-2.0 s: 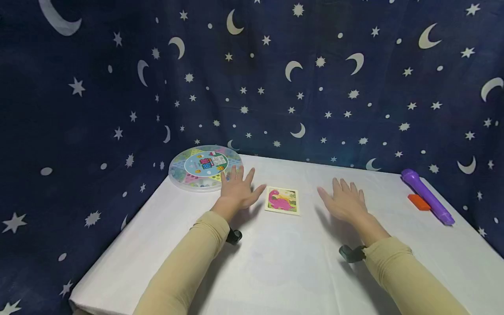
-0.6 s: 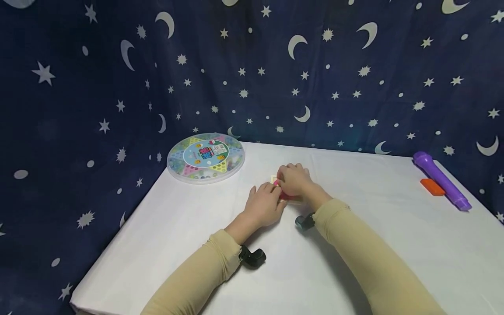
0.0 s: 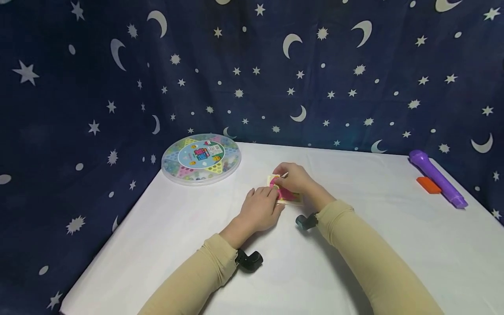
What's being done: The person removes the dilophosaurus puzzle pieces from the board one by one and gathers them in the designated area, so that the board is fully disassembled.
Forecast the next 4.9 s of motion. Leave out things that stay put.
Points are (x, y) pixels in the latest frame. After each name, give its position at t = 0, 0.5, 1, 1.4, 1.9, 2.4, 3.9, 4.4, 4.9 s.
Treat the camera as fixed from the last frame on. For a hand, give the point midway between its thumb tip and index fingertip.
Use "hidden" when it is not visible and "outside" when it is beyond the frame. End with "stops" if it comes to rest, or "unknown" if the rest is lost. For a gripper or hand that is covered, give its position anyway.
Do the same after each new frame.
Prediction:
puzzle piece with pink dinosaur head: (274, 179) (276, 180) (276, 181) (275, 181) (275, 175) (314, 182) hidden hidden hidden
right hand: (276, 179) (277, 176) (276, 177) (276, 179) (276, 173) (316, 178) (281, 184) (282, 184) (289, 186)

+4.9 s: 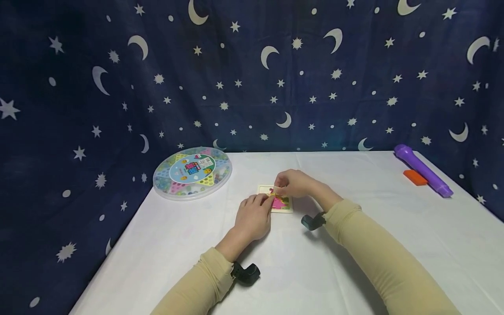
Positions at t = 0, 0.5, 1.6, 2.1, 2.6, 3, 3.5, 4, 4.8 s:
pale cream puzzle piece: (275, 190) (306, 180) (318, 184) (323, 185) (327, 187) stops
puzzle piece with green foliage: (283, 190) (283, 190) (283, 190) (283, 190) (282, 189) (281, 189) (280, 189) (285, 188) (339, 186)
left hand: (274, 202) (273, 204) (279, 207) (283, 205) (284, 206) (285, 205) (285, 205) (285, 205) (279, 211)
right hand: (279, 192) (305, 178) (317, 183) (293, 186) (282, 189) (283, 188) (281, 189) (283, 185) (340, 182)

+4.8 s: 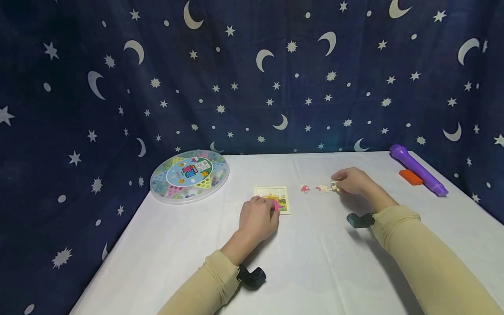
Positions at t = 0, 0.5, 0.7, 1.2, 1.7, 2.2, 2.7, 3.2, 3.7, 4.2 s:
puzzle piece with pink dinosaur neck: hidden (261, 200) (261, 200) (261, 200) (262, 198) (260, 200) (262, 197) (275, 193) (299, 197) (306, 198)
left hand: (276, 213) (274, 218) stops
right hand: (337, 183) (337, 183) (318, 183) (276, 190) (264, 196) (262, 198) (261, 197) (275, 191) (299, 193) (306, 195)

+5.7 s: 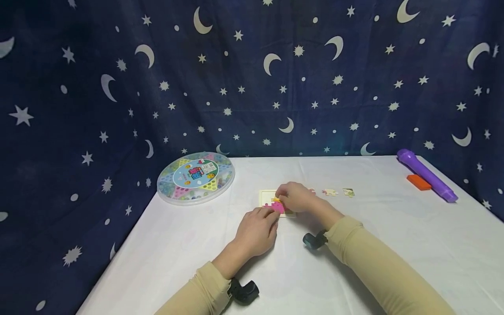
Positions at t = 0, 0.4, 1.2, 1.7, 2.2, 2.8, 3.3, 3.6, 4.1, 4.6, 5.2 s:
pink and yellow puzzle piece: (276, 201) (276, 201) (277, 199) (302, 201) (328, 203) (333, 208) stops
orange and green puzzle piece: (287, 203) (287, 203) (287, 203) (287, 203) (287, 203) (287, 203) (287, 203) (285, 203) (284, 203) (289, 199) (336, 200)
right hand: (280, 199) (279, 197) (278, 196) (302, 195) (328, 198) (318, 200) (296, 199) (288, 199) (286, 199) (292, 196) (338, 198)

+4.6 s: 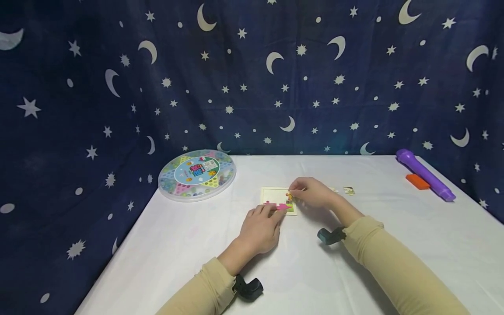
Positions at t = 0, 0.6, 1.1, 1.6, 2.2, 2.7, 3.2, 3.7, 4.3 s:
orange and green puzzle piece: (291, 196) (337, 198) (352, 205) stops
green and pink corner puzzle piece: hidden hidden (269, 207) (269, 207) (268, 207) (269, 206) (285, 204) (314, 213) (317, 216)
left hand: (284, 217) (279, 217) (276, 220) stops
right hand: (293, 194) (339, 196) (343, 198) (302, 197) (272, 204) (269, 201) (287, 199) (315, 209) (301, 204)

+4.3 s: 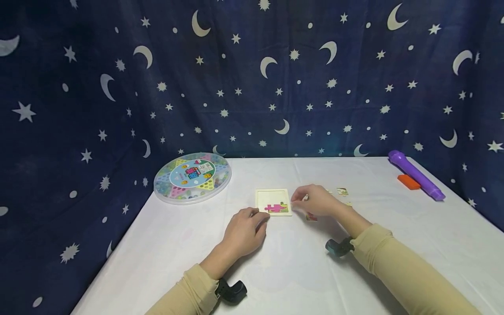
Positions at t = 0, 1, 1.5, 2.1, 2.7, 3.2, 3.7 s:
mostly pink puzzle piece: (273, 208) (271, 208) (272, 208) (302, 211) (329, 218) (331, 221) hidden
right hand: (295, 205) (273, 209) (272, 209) (302, 210) (331, 218) (317, 216) unknown

